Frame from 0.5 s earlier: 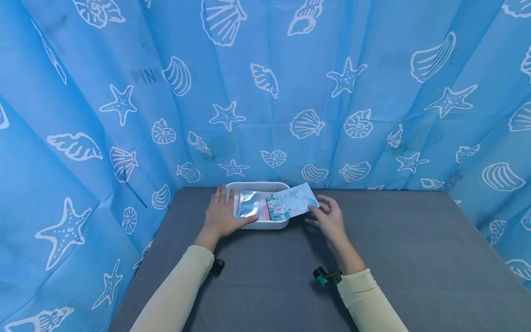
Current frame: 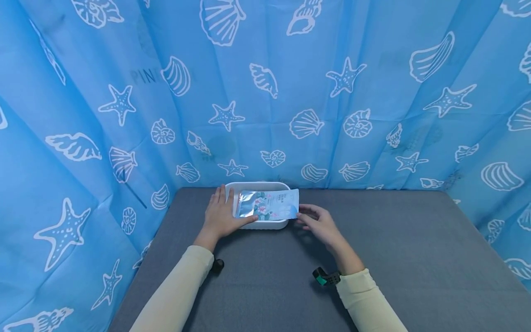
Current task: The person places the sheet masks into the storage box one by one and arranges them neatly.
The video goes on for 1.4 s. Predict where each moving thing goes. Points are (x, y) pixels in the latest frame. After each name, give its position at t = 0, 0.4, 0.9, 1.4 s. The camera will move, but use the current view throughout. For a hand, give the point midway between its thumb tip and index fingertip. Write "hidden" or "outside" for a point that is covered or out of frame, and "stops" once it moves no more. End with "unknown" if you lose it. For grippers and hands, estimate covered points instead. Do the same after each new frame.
right hand: (303, 209) (296, 215) (296, 216) (293, 220)

